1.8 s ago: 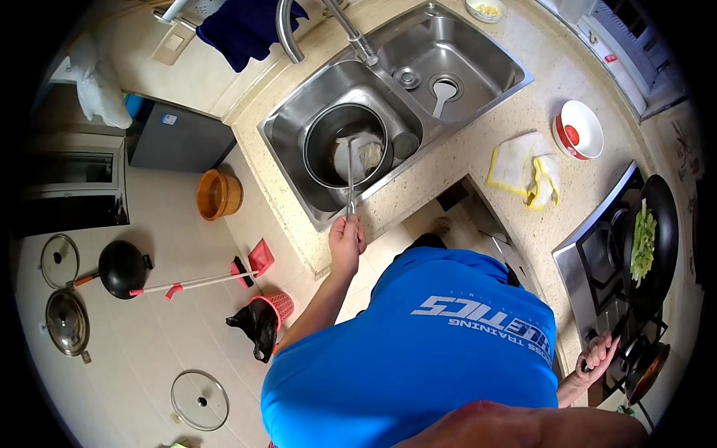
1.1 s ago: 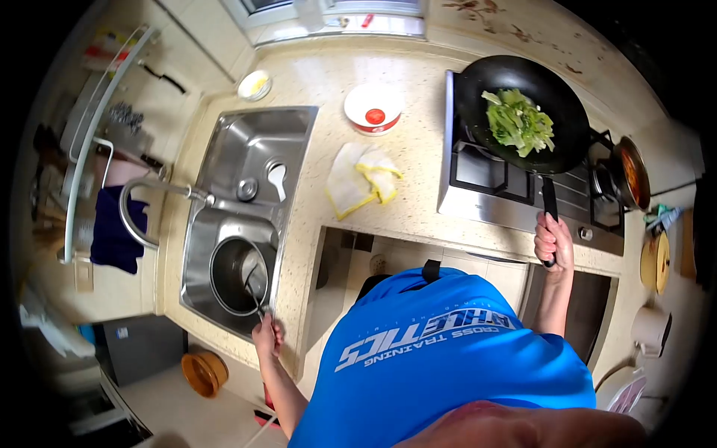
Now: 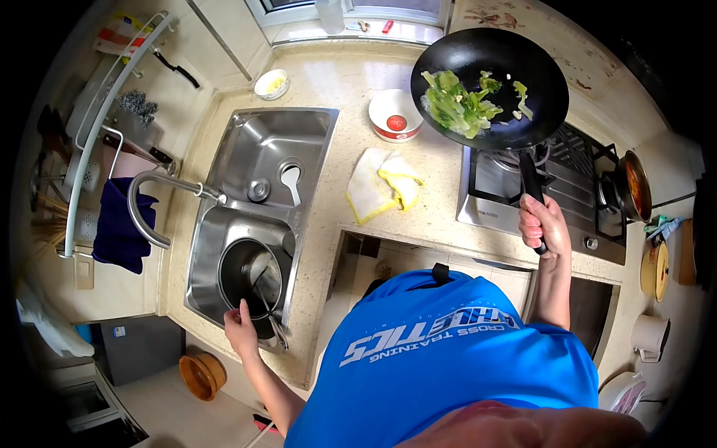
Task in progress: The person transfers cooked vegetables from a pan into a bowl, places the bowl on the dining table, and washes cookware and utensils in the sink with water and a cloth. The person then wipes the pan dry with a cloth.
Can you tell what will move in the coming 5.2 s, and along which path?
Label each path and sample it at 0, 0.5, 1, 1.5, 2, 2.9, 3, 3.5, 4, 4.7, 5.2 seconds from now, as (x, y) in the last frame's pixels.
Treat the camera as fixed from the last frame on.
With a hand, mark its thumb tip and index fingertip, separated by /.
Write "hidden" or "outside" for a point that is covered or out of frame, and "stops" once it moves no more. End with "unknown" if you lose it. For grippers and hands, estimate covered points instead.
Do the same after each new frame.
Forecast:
black wok: (490, 90) (457, 80) (443, 68) (436, 64) (439, 67) (490, 71) (489, 72) (480, 78) (474, 78) (421, 87) (427, 78)
metal spatula: (269, 310) (269, 310) (269, 310) (269, 310) (269, 310) (269, 310) (269, 310) (269, 310) (269, 310) (270, 317) (242, 308)
cooked green vegetables: (459, 104) (436, 103) (418, 102) (398, 113) stops
left hand: (243, 301)/(239, 312) (252, 274)/(249, 281) (256, 266)/(254, 273) (263, 257)/(259, 261) (295, 223)/(293, 219) (409, 131)/(406, 130) (404, 116)/(404, 116) (404, 134)/(398, 135) (394, 111)/(394, 103) (268, 310)/(258, 323) (256, 329)/(261, 343)
right hand: (528, 194)/(535, 210) (499, 180)/(509, 194) (488, 171)/(499, 185) (490, 166)/(502, 178) (492, 165)/(504, 179) (535, 168)/(543, 181) (535, 170)/(543, 181) (529, 173)/(538, 186) (525, 174)/(535, 187) (498, 163)/(508, 174) (497, 163)/(508, 173)

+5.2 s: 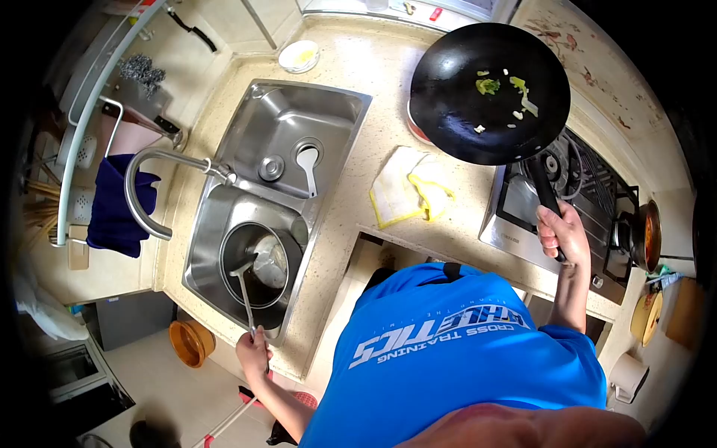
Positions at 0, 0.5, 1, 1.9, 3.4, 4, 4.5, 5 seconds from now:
black wok: (490, 94) (528, 105) (562, 105) (550, 82) (550, 82) (513, 101) (353, 132) (276, 192)
metal spatula: (247, 302) (397, 145) (491, 118) (483, 130) (408, 139) (338, 172) (249, 288) (257, 305)
left hand: (260, 326)/(264, 340) (379, 182)/(378, 202) (455, 148)/(438, 166) (441, 162)/(432, 177) (375, 177)/(362, 174) (340, 220)/(337, 234) (280, 314)/(282, 318) (265, 319)/(271, 322)
right hand: (542, 207)/(550, 220) (543, 216)/(551, 231) (552, 228)/(558, 241) (549, 215)/(557, 226) (558, 210)/(563, 221) (569, 214)/(569, 224) (511, 207)/(519, 212) (444, 225)/(463, 227)

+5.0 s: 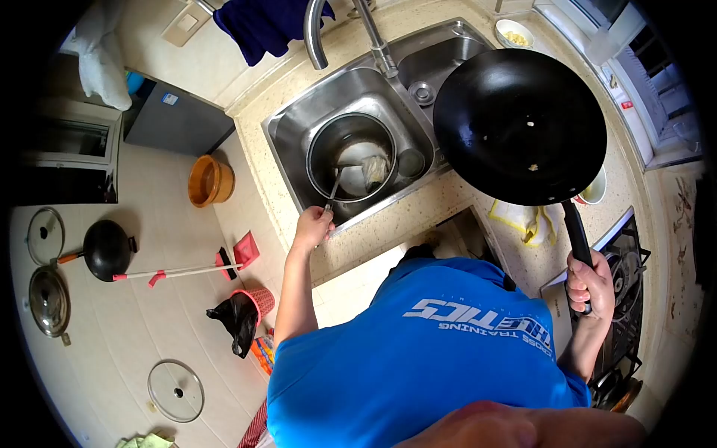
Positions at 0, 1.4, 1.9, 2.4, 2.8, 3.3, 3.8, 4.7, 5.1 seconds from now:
black wok: (520, 127) (472, 90) (475, 94) (484, 95) (490, 103) (493, 112) (470, 91) stops
small white bowl of garlic: (514, 35) (514, 35) (514, 35) (520, 37) (565, 31) (576, 31) stops
white cloth with yellow trim: (524, 222) (524, 222) (524, 222) (524, 222) (524, 222) (524, 222) (544, 207) (567, 225) (567, 225)
left hand: (331, 211)/(331, 217) (405, 167)/(397, 170) (500, 29)/(498, 35) (504, 33)/(506, 34) (552, 29)/(551, 26) (564, 30)/(559, 36) (573, 48)/(572, 47) (500, 176)/(506, 169) (490, 198)/(500, 193)
right hand: (576, 260)/(580, 272) (511, 181)/(519, 187) (523, 186)/(517, 188) (532, 197)/(524, 204) (532, 198)/(522, 200) (532, 204)/(523, 200) (546, 229)/(554, 216) (566, 215)/(567, 211) (515, 202)/(512, 183)

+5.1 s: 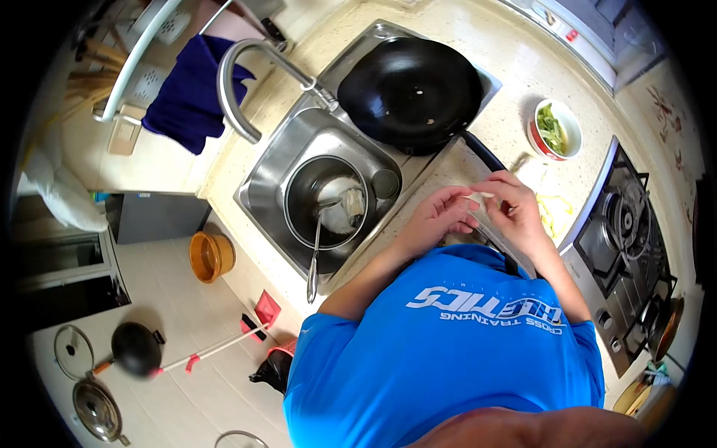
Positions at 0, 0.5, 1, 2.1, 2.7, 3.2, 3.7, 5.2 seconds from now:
red and white bowl: (555, 130) (555, 130) (553, 129) (585, 356) (591, 355) (616, 323) (645, 309) (576, 397)
cooked green vegetables: (550, 129) (550, 129) (551, 129) (582, 354) (589, 354) (612, 325) (643, 314) (573, 398)
white cloth with yellow trim: (551, 215) (551, 215) (551, 215) (556, 149) (545, 150) (567, 126) (473, 33) (563, 245)
left hand: (464, 206)/(474, 195) (350, 193)/(344, 177) (365, 178)/(359, 158) (568, 165)/(563, 150) (560, 156)/(553, 130) (573, 135)/(576, 120) (494, 42)/(475, 23) (546, 251)/(562, 246)
right hand: (491, 201)/(480, 184) (525, 162)/(524, 148) (562, 150)/(551, 157) (570, 378)/(568, 367) (578, 375)/(576, 367) (606, 345)/(601, 340) (632, 334)/(628, 328) (557, 411)/(559, 401)

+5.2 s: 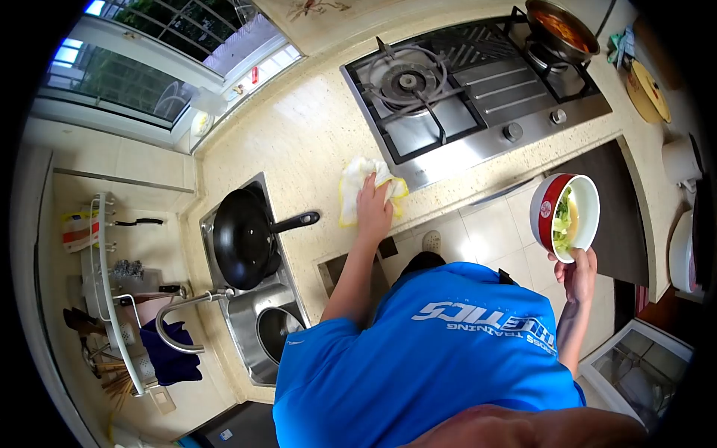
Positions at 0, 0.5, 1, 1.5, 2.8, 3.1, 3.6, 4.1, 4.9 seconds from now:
red and white bowl: (565, 216) (593, 259) (614, 296) (638, 308) (658, 370) (674, 349) hidden hidden hidden
cooked green vegetables: (563, 222) (590, 262) (611, 297) (635, 306) (658, 370) (673, 349) hidden hidden hidden
white cloth with yellow trim: (370, 190) (416, 208) (387, 214) (415, 235) hidden hidden hidden hidden hidden
left hand: (385, 201)/(386, 182) (423, 212)/(425, 197) (390, 216)/(391, 202) (462, 195)/(466, 174) (646, 343)/(645, 341) (664, 329)/(662, 326) (689, 299)/(687, 297) unknown
right hand: (575, 246)/(565, 238) (592, 282)/(582, 276) (601, 315)/(595, 306) (609, 324)/(606, 313) (637, 371)/(635, 368) (653, 356)/(651, 353) (687, 319)/(685, 314) unknown

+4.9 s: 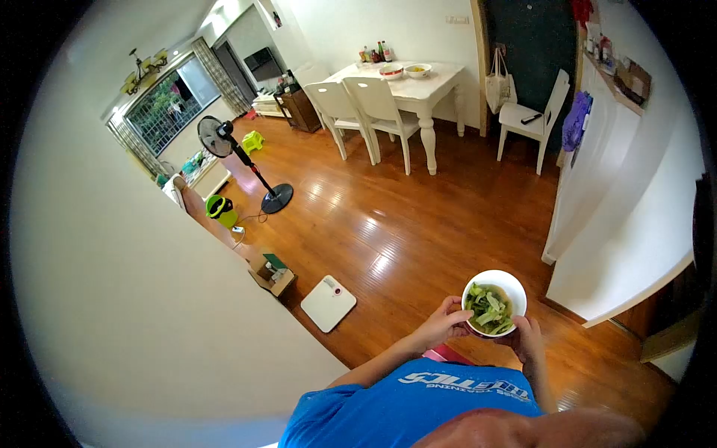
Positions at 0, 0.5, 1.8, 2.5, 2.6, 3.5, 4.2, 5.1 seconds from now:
red and white bowl: (494, 304) (501, 149) (436, 58) (398, 69) (397, 66) (397, 63) hidden hidden
cooked green vegetables: (488, 308) (501, 152) (436, 58) (398, 70) (397, 66) (397, 63) hidden hidden
left hand: (468, 310)/(467, 301) (482, 180)/(479, 182) (430, 77)/(430, 81) (397, 82)/(395, 87) (395, 81)/(396, 83) (432, 99)/(431, 105) (481, 159)/(484, 169) (520, 257)/(525, 259)
right hand: (515, 317)/(504, 315) (514, 169)/(508, 181) (445, 68)/(444, 75) (426, 66)/(427, 71) (424, 63)/(424, 67) (412, 72)/(412, 76) (424, 143)/(425, 145) (423, 308)/(422, 309)

